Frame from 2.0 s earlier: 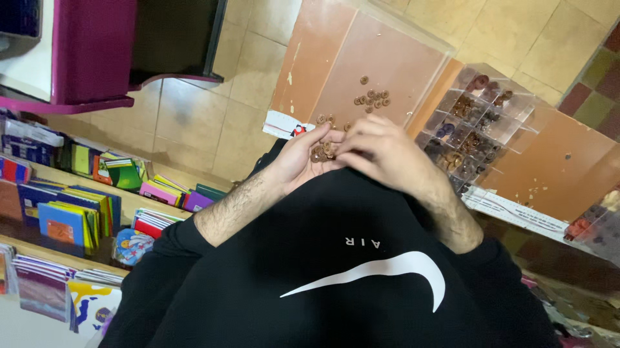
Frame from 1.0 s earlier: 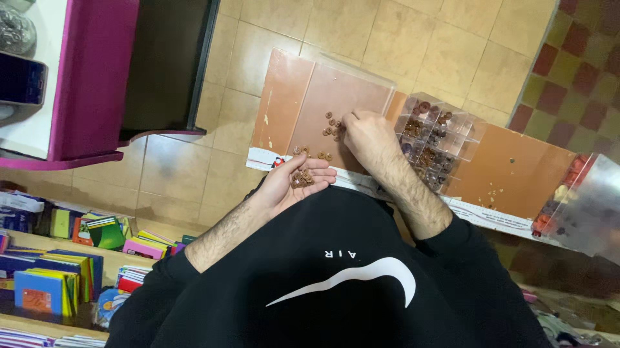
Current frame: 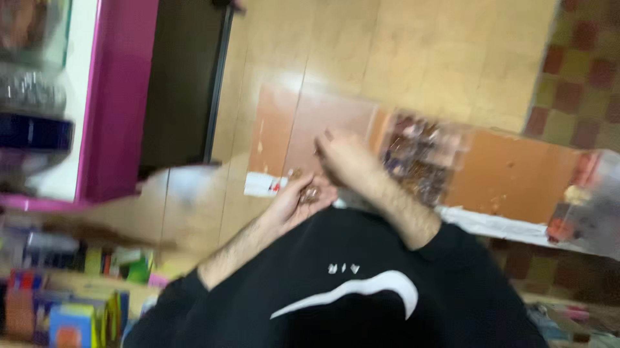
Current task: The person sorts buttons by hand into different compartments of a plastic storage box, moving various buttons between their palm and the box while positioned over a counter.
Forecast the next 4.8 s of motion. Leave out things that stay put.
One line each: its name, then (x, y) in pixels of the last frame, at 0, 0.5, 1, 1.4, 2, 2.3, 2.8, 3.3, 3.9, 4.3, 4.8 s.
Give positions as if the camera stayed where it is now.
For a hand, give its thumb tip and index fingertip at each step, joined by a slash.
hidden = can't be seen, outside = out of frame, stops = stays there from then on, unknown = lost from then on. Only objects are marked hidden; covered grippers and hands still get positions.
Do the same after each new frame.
left hand: (311, 175)/(327, 183) (311, 174)/(325, 181) (315, 179)/(331, 183) (309, 177)/(327, 181) (312, 172)/(325, 177) (308, 168)/(327, 179) (303, 171)/(322, 179) (305, 173)/(325, 181) (303, 172)/(325, 179) (307, 175)/(325, 182) (314, 183)/(332, 196)
right hand: (324, 159)/(320, 138) (317, 149)/(317, 148) (319, 149)/(320, 149) (334, 146)/(332, 139) (321, 174)/(323, 174) (315, 157)/(315, 153) (318, 180)/(317, 179) (333, 159)/(332, 148) (331, 155)/(331, 152) (315, 195)/(314, 196) (317, 203)/(315, 199)

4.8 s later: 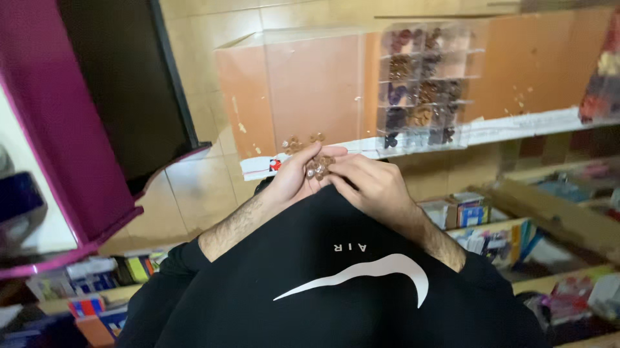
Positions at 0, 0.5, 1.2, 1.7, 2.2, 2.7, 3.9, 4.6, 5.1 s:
handful of small brown buttons: (319, 167) (347, 179) (398, 189) (409, 167) (411, 137) (428, 130) (427, 124) (428, 124) (421, 130)
left hand: (318, 145)/(341, 152) (355, 156)/(368, 162) (399, 168)/(412, 169) (414, 142)/(432, 144) (412, 109)/(439, 109) (425, 101)/(451, 95) (424, 98)/(447, 85) (421, 99)/(446, 86) (415, 105)/(431, 93)
right hand: (331, 171)/(327, 169) (369, 184)/(370, 179) (436, 192)/(433, 190) (445, 171)/(443, 170) (446, 140)/(451, 134) (468, 69)/(468, 61) (462, 119)/(455, 118) (468, 72)/(466, 71) (456, 120)/(451, 120)

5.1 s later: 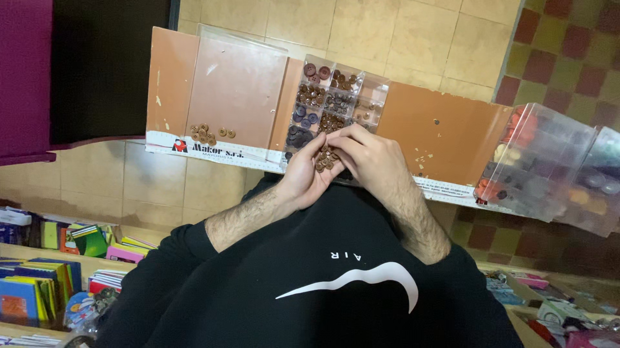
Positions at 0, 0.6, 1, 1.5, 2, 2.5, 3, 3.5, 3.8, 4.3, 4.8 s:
right hand: (337, 147)/(332, 146) (337, 146)/(337, 143) (375, 110)/(370, 105) (336, 157)/(334, 145) (335, 155)/(335, 154) (371, 116)/(369, 106) (330, 146)/(330, 145) (370, 121)/(367, 116) (370, 114)/(366, 108) (320, 167)/(322, 148) (322, 154)/(320, 153)

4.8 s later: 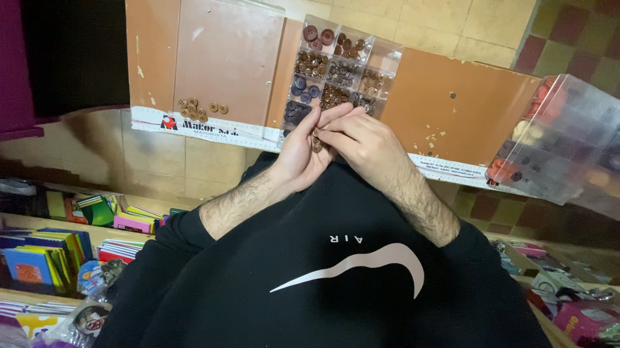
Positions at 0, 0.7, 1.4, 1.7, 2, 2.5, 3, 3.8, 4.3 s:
handful of small brown buttons: (317, 141) (323, 138) (323, 136) (321, 139) (317, 141) (322, 139) (320, 137) (319, 144) (329, 129)
left hand: (319, 108)/(350, 104) (320, 107)/(352, 106) (315, 102)/(350, 101) (318, 106)/(351, 102) (318, 107)/(350, 100) (316, 105)/(348, 102) (316, 105)/(348, 103) (319, 105)/(354, 103) (324, 89)/(361, 83)
right hand: (324, 137)/(322, 135) (378, 81)/(382, 79) (361, 112)/(361, 109) (331, 139)/(331, 130) (328, 140)/(328, 137) (376, 90)/(376, 83) (386, 80)/(379, 73) (323, 141)/(318, 131) (332, 126)/(329, 122)

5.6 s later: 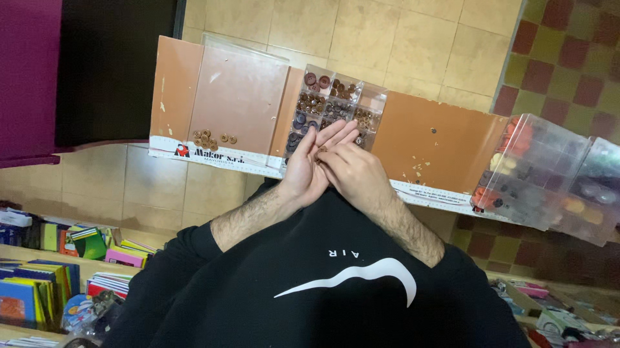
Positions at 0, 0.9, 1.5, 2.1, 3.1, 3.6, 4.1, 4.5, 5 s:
handful of small brown buttons: (320, 155) (318, 157) (316, 162) (319, 162) (321, 162) (317, 167) (315, 167) (316, 164) hidden
left hand: (314, 126)/(345, 120) (299, 125)/(340, 123) (305, 129)/(344, 127) (312, 132)/(343, 132) (305, 130)/(345, 130) (308, 132)/(350, 132) (301, 130)/(345, 129) (302, 127)/(344, 127) (312, 125)/(354, 128)
right hand: (321, 162)/(320, 158) (351, 135)/(350, 131) (322, 157)/(321, 154) (367, 126)/(369, 122) (358, 138)/(356, 135) (327, 165)/(326, 161) (365, 127)/(360, 121) (370, 124)/(361, 118) (326, 168)/(324, 159)

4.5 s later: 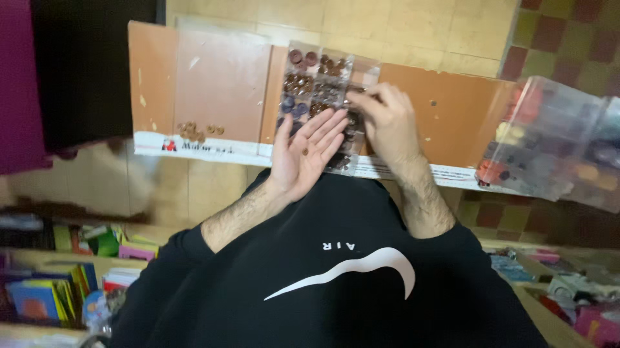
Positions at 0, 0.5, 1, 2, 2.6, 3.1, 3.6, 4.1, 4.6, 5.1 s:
left hand: (286, 113)/(332, 109) (297, 110)/(343, 109) (267, 117)/(302, 117) (300, 131)/(309, 133) (308, 154)/(310, 163) (241, 158)/(244, 171) (192, 141)/(184, 118) (196, 139)/(187, 134) (198, 123)/(194, 118) (206, 150)/(223, 151)
right hand: (359, 104)/(349, 98) (315, 155)/(312, 145) (364, 101)/(361, 96) (340, 128)/(345, 119) (361, 113)/(366, 113) (270, 155)/(270, 154) (207, 134)/(203, 131) (217, 137)/(210, 130) (193, 134)/(188, 129) (196, 149)/(191, 148)

